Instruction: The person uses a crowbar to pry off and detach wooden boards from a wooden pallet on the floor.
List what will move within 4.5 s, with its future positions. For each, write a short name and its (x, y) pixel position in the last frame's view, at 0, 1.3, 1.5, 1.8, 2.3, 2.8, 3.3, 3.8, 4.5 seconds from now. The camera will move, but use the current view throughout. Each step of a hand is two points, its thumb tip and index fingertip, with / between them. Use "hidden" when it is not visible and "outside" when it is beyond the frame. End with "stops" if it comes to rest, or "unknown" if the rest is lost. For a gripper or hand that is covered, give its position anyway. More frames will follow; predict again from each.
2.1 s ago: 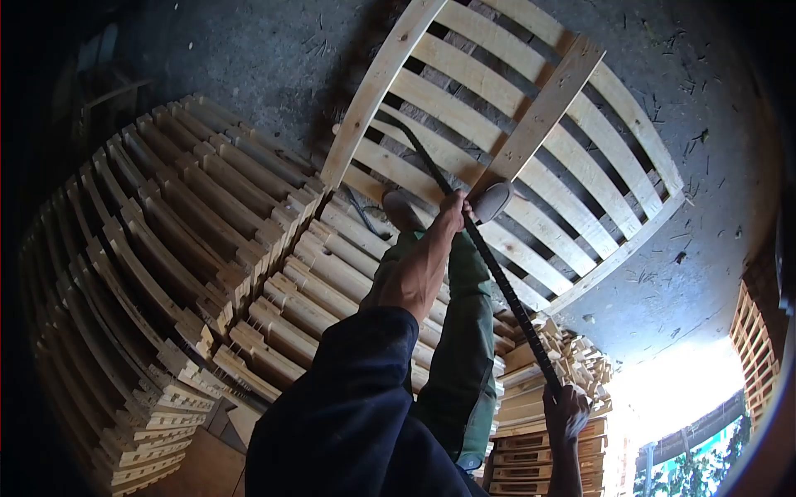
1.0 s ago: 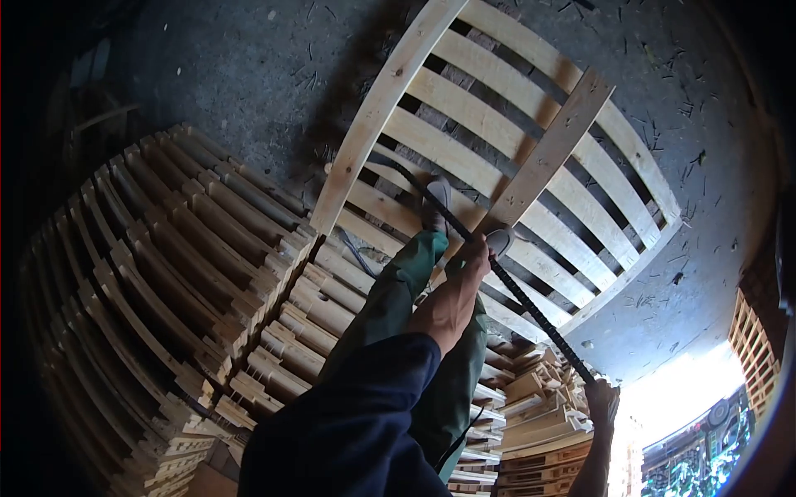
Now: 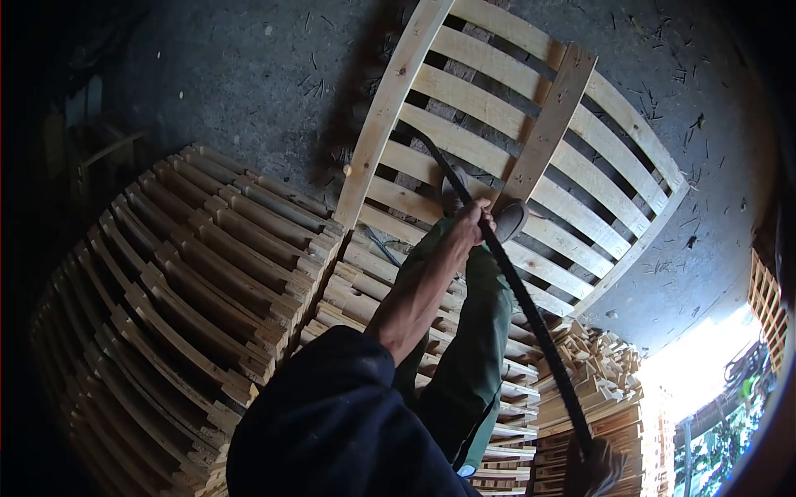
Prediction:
long dark metal crowbar: (500, 256) (533, 218) (554, 222) (574, 185) (581, 178) (589, 182) (606, 162) (594, 139) (595, 136)
long pale wooden board: (384, 106) (384, 106) (384, 106) (384, 106) (384, 106) (384, 106) (384, 106) (426, 29) (411, 37)
left hand: (490, 201)/(483, 209) (508, 180)/(508, 187) (528, 180)/(525, 190) (543, 144)/(539, 155) (540, 145)/(539, 150) (540, 139)/(537, 143) (563, 130)/(558, 138) (552, 118)/(551, 122) (558, 109)/(556, 114)
right hand: (590, 431)/(602, 443) (637, 357)/(649, 360) (645, 383)/(658, 390) (670, 379)/(684, 388) (698, 343)/(710, 352) (697, 344)/(709, 354) (715, 353)/(725, 365) (729, 281)/(739, 293) (730, 269)/(740, 280)

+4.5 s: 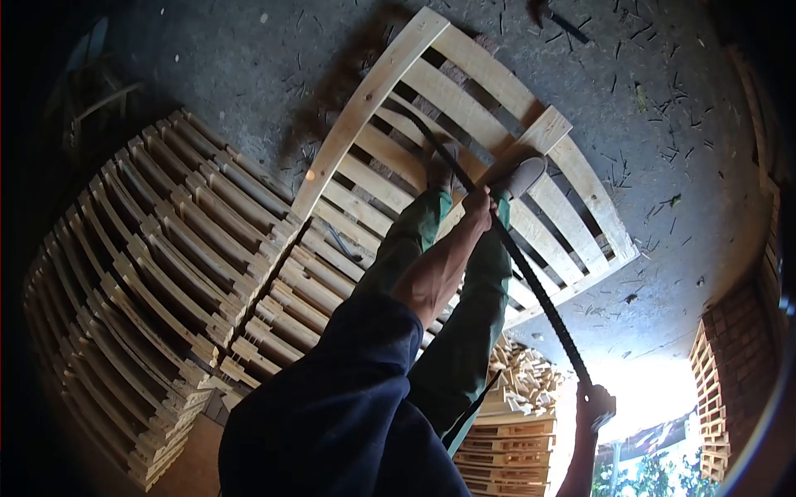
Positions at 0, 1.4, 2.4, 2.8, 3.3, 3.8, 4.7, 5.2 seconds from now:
long dark metal crowbar: (502, 234) (507, 213) (521, 194) (522, 206) (522, 205) (527, 204) (600, 203) (569, 149)
long pale wooden board: (359, 108) (363, 101) (341, 99) (337, 102) (353, 103) (388, 85) (360, 65) (358, 60)
left hand: (489, 188)/(485, 192) (502, 183)/(501, 190) (512, 156)/(510, 159) (507, 148)/(505, 156) (507, 158)/(509, 167) (511, 160)/(509, 169) (581, 157)/(580, 161) (554, 108)/(553, 116)
right hand: (585, 383)/(590, 397) (597, 353)/(600, 357) (614, 391)/(616, 403) (600, 396)/(603, 408) (597, 375)/(603, 384) (595, 375)/(603, 382) (625, 427)/(635, 433) (666, 372)/(670, 385)

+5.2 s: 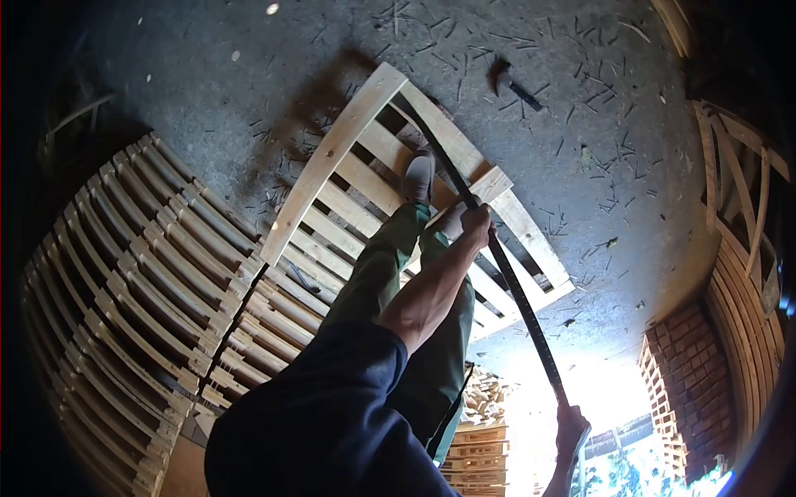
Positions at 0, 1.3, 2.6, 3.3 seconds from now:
long dark metal crowbar: (494, 246) (497, 272) (484, 181) outside
long pale wooden board: (325, 158) (421, 180) (312, 124) (312, 124)
left hand: (489, 203)/(487, 210) (482, 219)/(476, 225) (460, 122)/(458, 128) (349, 96)/(357, 104)
right hand: (564, 408)/(567, 417) (534, 404)/(544, 409) (531, 349)/(539, 350) (540, 82)/(557, 88)

